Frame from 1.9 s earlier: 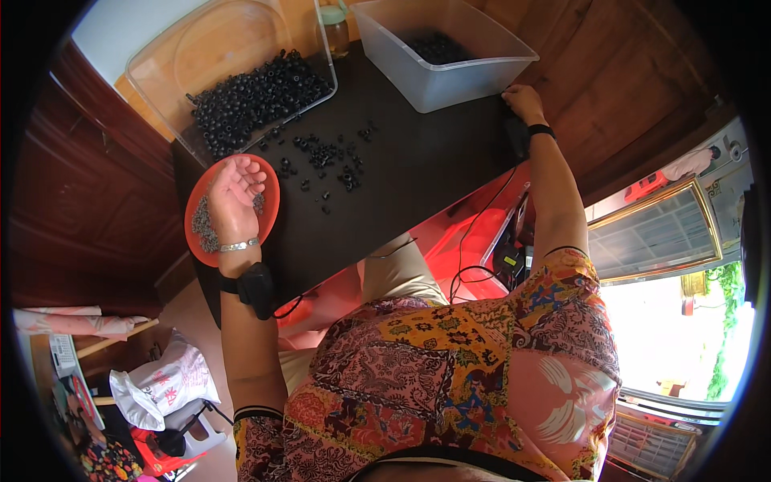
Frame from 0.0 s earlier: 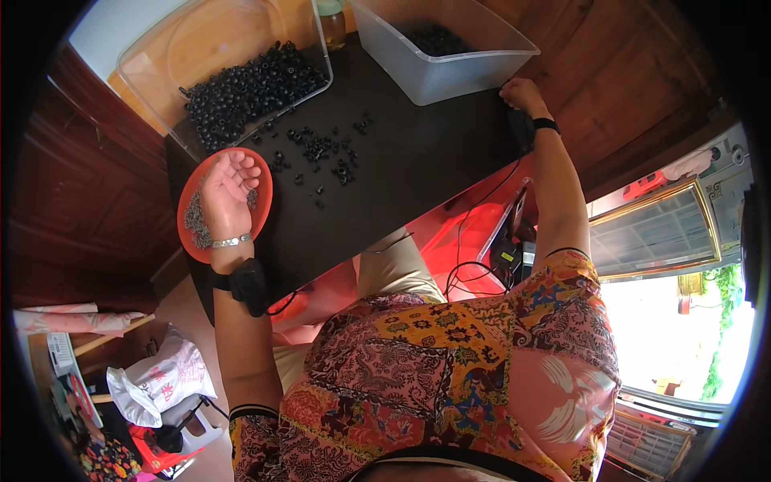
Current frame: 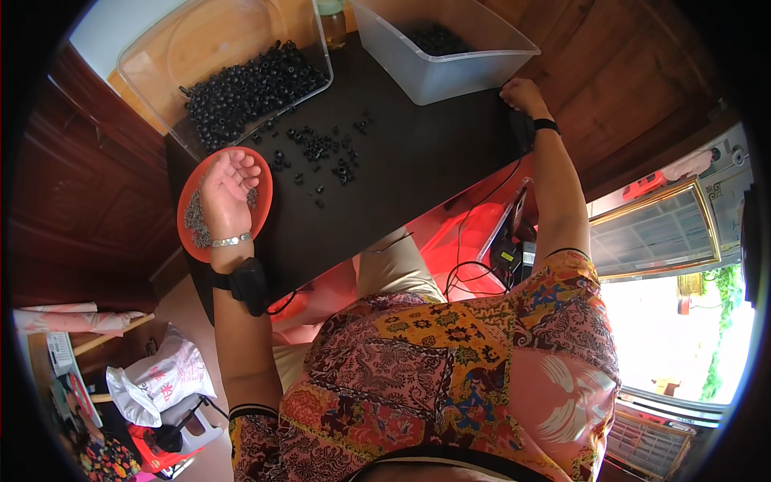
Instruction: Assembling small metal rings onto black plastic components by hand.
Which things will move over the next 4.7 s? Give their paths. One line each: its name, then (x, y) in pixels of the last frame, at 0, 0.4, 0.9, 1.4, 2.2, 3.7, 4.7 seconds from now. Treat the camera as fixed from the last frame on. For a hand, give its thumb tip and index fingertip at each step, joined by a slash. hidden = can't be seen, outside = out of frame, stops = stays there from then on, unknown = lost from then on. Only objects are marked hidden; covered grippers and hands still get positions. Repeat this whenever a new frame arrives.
right hand: (499, 92)/(503, 95) (506, 100)/(510, 97) (455, 108)/(455, 109) (295, 81)/(297, 77) (280, 102)/(279, 96) (292, 100)/(294, 96) (390, 142)/(386, 139)

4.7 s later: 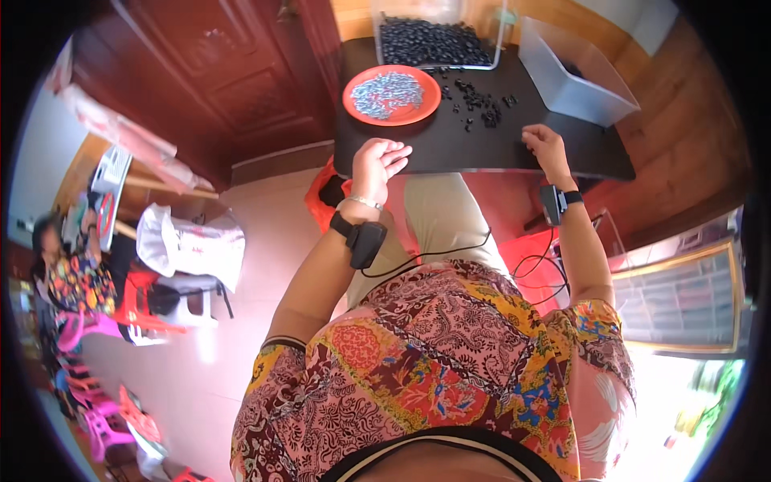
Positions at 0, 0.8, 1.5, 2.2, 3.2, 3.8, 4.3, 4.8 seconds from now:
black plastic socket piece: hidden hidden (437, 80) (398, 72) (405, 75) (354, 75) (357, 77) (361, 78)
left hand: (384, 143)/(390, 146) (357, 168)/(368, 168) (372, 100)/(387, 111) (388, 67)/(401, 76) (392, 70)/(408, 73) (347, 73)/(360, 75) (350, 76)/(363, 79) (354, 76)/(367, 80)
right hand: (525, 134)/(522, 132) (453, 95)/(450, 91) (443, 83)/(437, 78) (405, 79)/(399, 64) (407, 82)/(405, 66) (415, 98)/(411, 90) (413, 104)/(412, 98) (404, 116)/(401, 113)

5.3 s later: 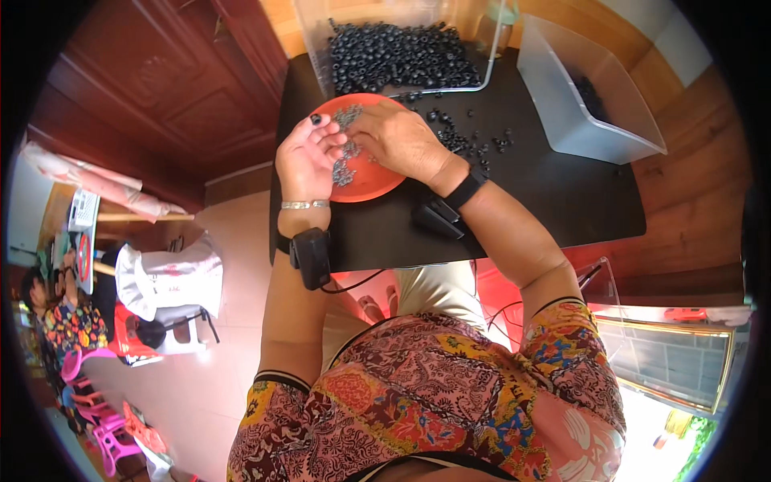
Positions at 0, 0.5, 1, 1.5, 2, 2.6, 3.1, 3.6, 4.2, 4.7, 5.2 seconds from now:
black plastic socket piece: (316, 119) (356, 116) (356, 121) (355, 121) (350, 114) (355, 116) (350, 113) (353, 115) (364, 119) stops
left hand: (306, 118)/(322, 120) (343, 113)/(362, 122) (347, 118)/(364, 118) (343, 117)/(363, 115) (336, 112)/(353, 119) (341, 114)/(360, 124) (332, 111)/(356, 116) (336, 112)/(360, 118) (349, 116)/(369, 124) (348, 117)/(370, 121) (348, 116)/(365, 115)
right hand: (361, 140)/(359, 133) (372, 104)/(362, 102) (366, 124)/(360, 113) (363, 127)/(356, 112) (456, 80)/(462, 82) (436, 92)/(433, 87) (374, 120)/(363, 112) (377, 111)/(366, 108) (378, 107)/(367, 105) (370, 121)/(369, 108) (373, 129)/(368, 107)

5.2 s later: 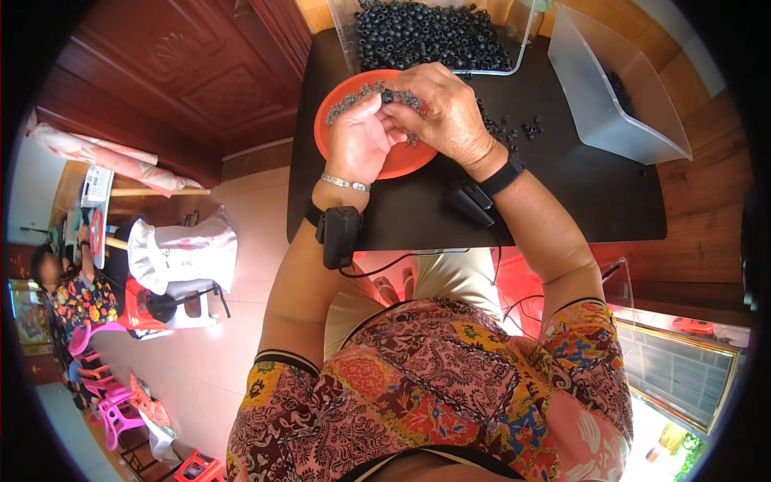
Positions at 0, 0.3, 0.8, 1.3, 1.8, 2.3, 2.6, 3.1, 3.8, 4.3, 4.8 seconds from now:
left hand: (373, 94)/(391, 93) (374, 92)/(393, 91) (378, 94)/(396, 94) (376, 98)/(391, 101) (361, 94)/(382, 99) (357, 91)/(377, 100) (361, 93)/(379, 103) (363, 93)/(382, 103) (401, 105)/(415, 110) (395, 104)/(413, 104) (402, 103)/(417, 108)
right hand: (399, 108)/(395, 85) (399, 107)/(403, 87) (398, 110)/(398, 86) (396, 112)/(394, 94) (441, 56)/(455, 43) (506, 62)/(504, 50) (456, 103)/(456, 90) (464, 100)/(465, 90) (419, 121)/(416, 100) stops

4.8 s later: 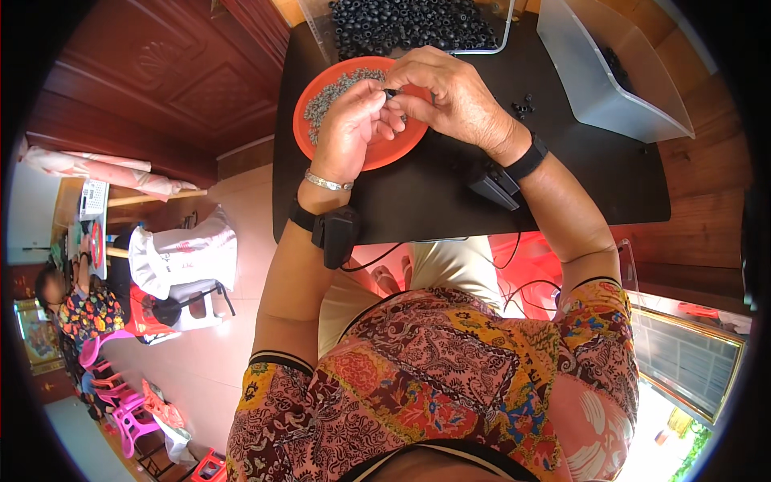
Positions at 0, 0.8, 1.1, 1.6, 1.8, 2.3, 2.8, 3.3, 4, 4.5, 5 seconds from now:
black plastic socket piece: (390, 93) (354, 84) (364, 86) (378, 90) (387, 92) (387, 96) (358, 81) (325, 78) (318, 74) (351, 78) (345, 79)
left hand: (378, 90)/(395, 93) (339, 82)/(359, 91) (350, 85)/(368, 94) (363, 89)/(384, 96) (372, 91)/(392, 96) (372, 93)/(392, 94) (342, 82)/(364, 87) (313, 80)/(332, 83) (308, 77)/(327, 77) (334, 78)/(351, 79) (330, 78)/(351, 78)
right hand: (401, 102)/(395, 82) (455, 94)/(459, 86) (451, 98)/(452, 92) (422, 75)/(413, 69) (400, 88)/(388, 77) (394, 101)/(384, 83) (409, 78)/(403, 65) (391, 116)/(383, 109) (371, 128)/(359, 123) (375, 83)/(371, 74) (376, 85)/(377, 77)

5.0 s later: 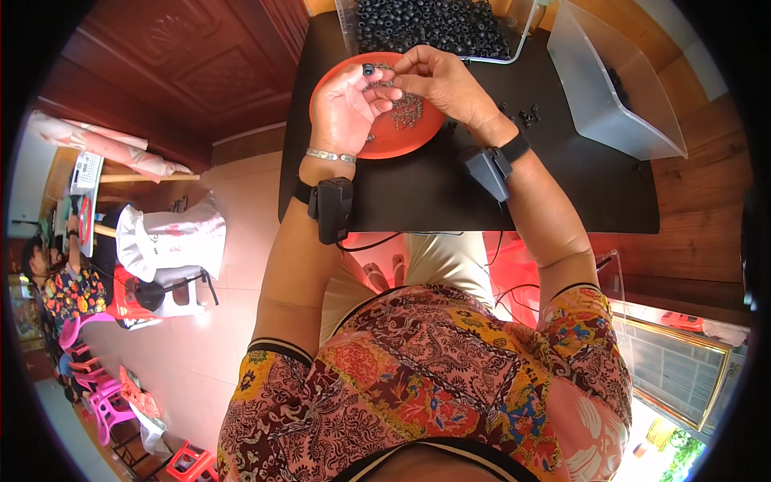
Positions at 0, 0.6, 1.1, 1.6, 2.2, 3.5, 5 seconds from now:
black plastic socket piece: (367, 70) (356, 68) (349, 72) (361, 70) (356, 66) (369, 65) (381, 71)
left hand: (353, 67)/(373, 70) (342, 68)/(360, 71) (336, 70)/(353, 76) (346, 69)/(366, 75) (342, 67)/(364, 73) (353, 63)/(375, 70) (366, 69)/(388, 79)
right hand: (396, 80)/(397, 73) (389, 79)/(386, 84) (391, 85)/(391, 78) (397, 69)/(395, 64) (399, 80)/(399, 72) (545, 102)/(534, 95) (408, 61)/(400, 55)

